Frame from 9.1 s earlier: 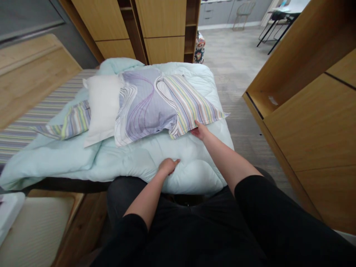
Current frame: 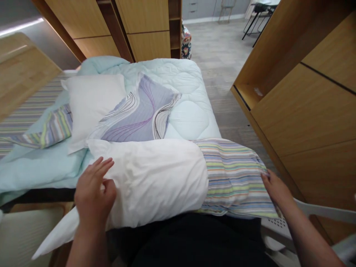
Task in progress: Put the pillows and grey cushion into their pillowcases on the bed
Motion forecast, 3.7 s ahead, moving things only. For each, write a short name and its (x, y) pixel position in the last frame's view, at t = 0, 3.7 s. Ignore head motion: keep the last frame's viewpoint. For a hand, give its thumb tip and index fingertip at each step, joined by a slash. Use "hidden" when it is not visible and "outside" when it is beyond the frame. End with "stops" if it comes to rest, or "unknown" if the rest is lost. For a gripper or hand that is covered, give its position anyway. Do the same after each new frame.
striped pillowcase: (231, 178) (224, 213)
long white pillow: (142, 184) (173, 173)
left hand: (107, 177)/(113, 161) (114, 180)/(104, 168)

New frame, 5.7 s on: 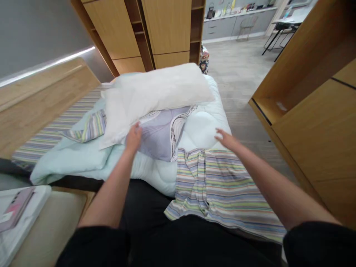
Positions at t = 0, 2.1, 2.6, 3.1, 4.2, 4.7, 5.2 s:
purple wave-patterned pillowcase: (161, 130) (161, 130) (161, 130) (161, 130) (164, 115) (182, 141) (199, 166)
striped pillowcase: (225, 189) (186, 146) (185, 149) (188, 160) (189, 161) (189, 161) hidden
long white pillow: (159, 90) (169, 90) stops
left hand: (146, 138)/(146, 134) (138, 120)/(134, 116) (142, 162)/(136, 160) (132, 173)/(132, 171) (141, 128)/(142, 132) unknown
right hand: (213, 136)/(216, 133) (230, 131)/(234, 124) (221, 157)/(229, 154) (243, 173)/(244, 164) (208, 165)/(208, 156) unknown

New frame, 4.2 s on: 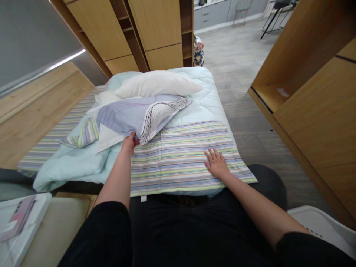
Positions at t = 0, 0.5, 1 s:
purple wave-patterned pillowcase: (142, 116) (160, 135) (189, 164)

